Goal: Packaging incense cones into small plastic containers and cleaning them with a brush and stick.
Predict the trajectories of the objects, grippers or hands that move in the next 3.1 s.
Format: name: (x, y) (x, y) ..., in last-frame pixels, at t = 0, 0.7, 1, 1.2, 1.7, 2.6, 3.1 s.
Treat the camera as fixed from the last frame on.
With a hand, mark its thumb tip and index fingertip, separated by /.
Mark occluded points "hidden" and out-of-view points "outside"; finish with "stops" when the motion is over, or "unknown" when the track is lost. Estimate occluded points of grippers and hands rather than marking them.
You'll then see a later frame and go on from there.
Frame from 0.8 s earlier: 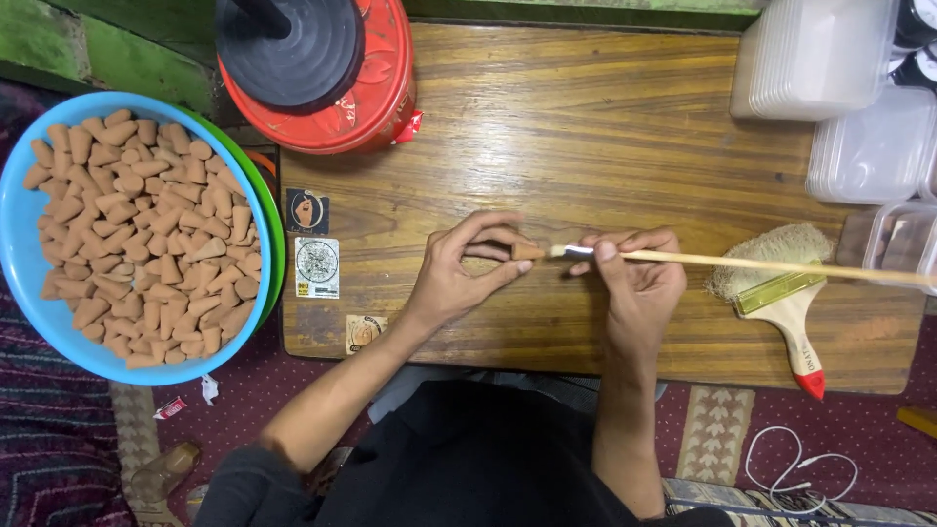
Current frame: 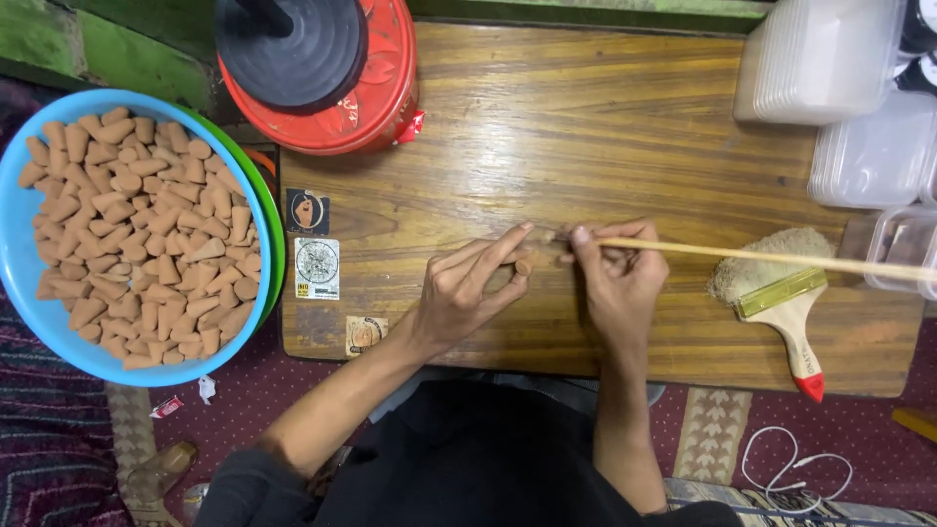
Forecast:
thin paintbrush with long wooden handle: (744, 255) (726, 243) (746, 267) (750, 278) (743, 271) (728, 246) (740, 258)
left hand: (524, 261)/(533, 231) (526, 256)/(533, 225) (528, 267)/(532, 253) (532, 265)/(531, 254) (531, 281)/(524, 215) (525, 261)/(542, 259) (525, 262)/(532, 262)
right hand: (563, 242)/(587, 242) (568, 260)/(589, 259) (586, 235)/(604, 239) (614, 236)/(632, 244) (598, 258)/(622, 261) (578, 263)/(598, 259) (588, 265)/(605, 264)

